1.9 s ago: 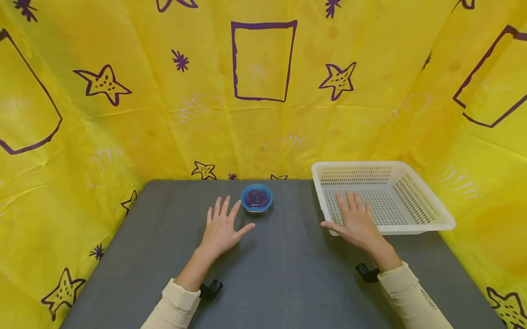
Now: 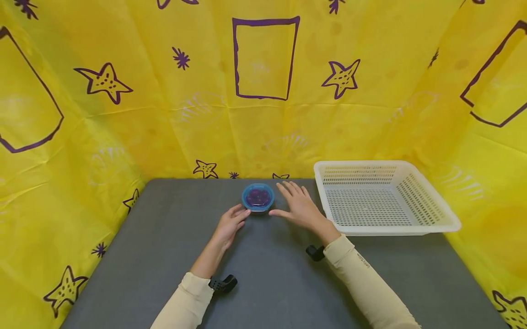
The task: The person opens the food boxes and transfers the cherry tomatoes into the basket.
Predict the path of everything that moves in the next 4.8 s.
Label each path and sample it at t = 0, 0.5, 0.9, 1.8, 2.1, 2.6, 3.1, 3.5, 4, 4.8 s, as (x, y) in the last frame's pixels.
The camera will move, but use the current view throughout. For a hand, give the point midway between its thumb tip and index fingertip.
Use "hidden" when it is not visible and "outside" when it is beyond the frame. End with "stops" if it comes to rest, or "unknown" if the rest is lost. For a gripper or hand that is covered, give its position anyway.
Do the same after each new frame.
blue plastic lid: (258, 196) (258, 196) (257, 196) (258, 196) (258, 195) (257, 194) (257, 195) (311, 209) stops
small clear food box: (258, 202) (258, 202) (257, 202) (258, 201) (258, 201) (257, 199) (257, 200) (311, 212) (311, 212) (315, 217)
left hand: (242, 208) (244, 210) (245, 210) (247, 210) (249, 211) (249, 210) (247, 210) (242, 207) (263, 214) (291, 223)
right hand: (270, 199) (260, 204) (260, 208) (262, 209) (264, 209) (265, 209) (260, 209) (258, 210) (267, 198) (271, 192)

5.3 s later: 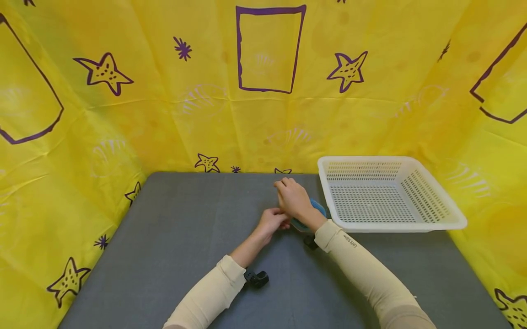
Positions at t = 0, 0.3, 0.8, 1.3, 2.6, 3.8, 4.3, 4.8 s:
blue plastic lid: (315, 209) (292, 217) (265, 197) (263, 198) (260, 198) stops
small clear food box: (303, 223) (292, 223) (265, 204) (262, 202) (260, 203) stops
left hand: (288, 217) (278, 215) (256, 207) (246, 194) (246, 210) stops
right hand: (274, 188) (275, 188) (268, 198) (261, 209) (267, 207) (254, 216) (255, 213) (255, 211)

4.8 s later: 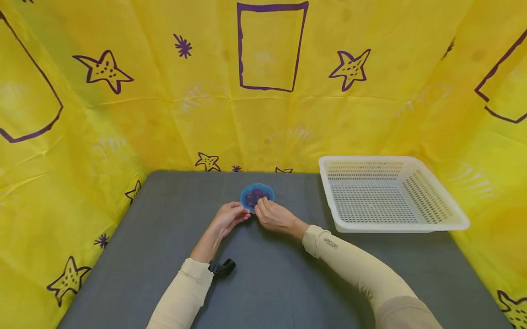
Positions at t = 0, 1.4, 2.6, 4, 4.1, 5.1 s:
blue plastic lid: (257, 196) (256, 194) (259, 192) (283, 227) (283, 229) (294, 248)
right hand: (255, 210) (254, 207) (265, 194) (285, 212) (285, 214) (295, 229)

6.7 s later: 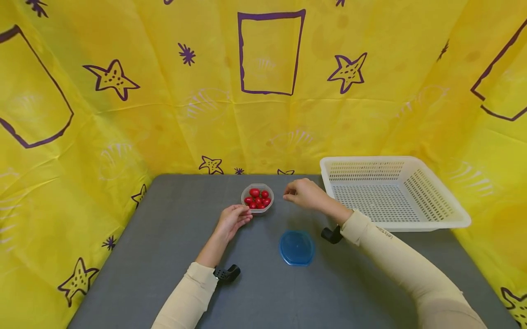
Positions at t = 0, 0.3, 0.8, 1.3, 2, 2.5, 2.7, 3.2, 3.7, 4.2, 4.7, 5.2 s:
red cherry tomato: (254, 193) (254, 193) (254, 193) (254, 193) (252, 192) (251, 191) (252, 191) (251, 188) (259, 179) (280, 167) (298, 156) (315, 153)
right hand: (281, 199) (273, 193) (262, 187) (252, 190) (249, 193) (248, 192) (248, 192) (246, 190) (254, 182) (276, 170) (296, 159) (314, 155)

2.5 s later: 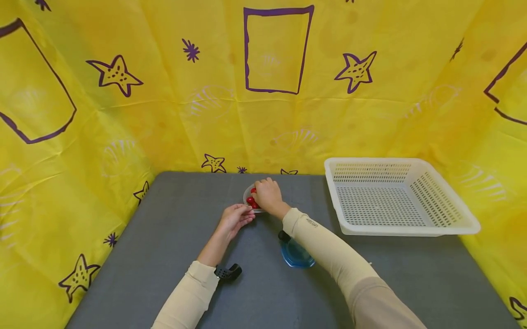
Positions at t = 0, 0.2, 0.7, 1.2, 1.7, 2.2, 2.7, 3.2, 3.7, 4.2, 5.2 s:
red cherry tomato: (254, 191) (254, 191) (253, 188) (262, 179) (284, 167) (303, 156) (320, 154) (336, 163) (337, 179) (340, 189) (342, 188)
right hand: (251, 191) (251, 192) (249, 189) (257, 181) (280, 170) (300, 160) (319, 156) (335, 165) (339, 184) (340, 189) (324, 167)

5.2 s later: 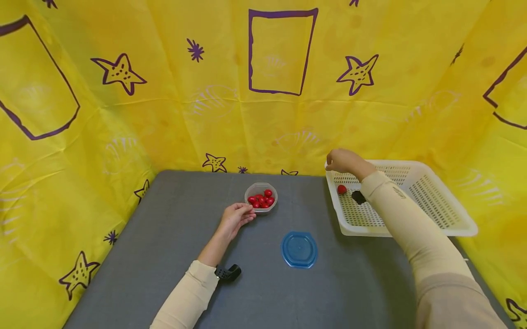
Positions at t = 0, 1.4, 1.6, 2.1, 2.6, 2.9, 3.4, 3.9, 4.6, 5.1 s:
right hand: (325, 168) (267, 187) (264, 191) (262, 195) (261, 194) (261, 195) (261, 195) (264, 195) (267, 192) (262, 191)

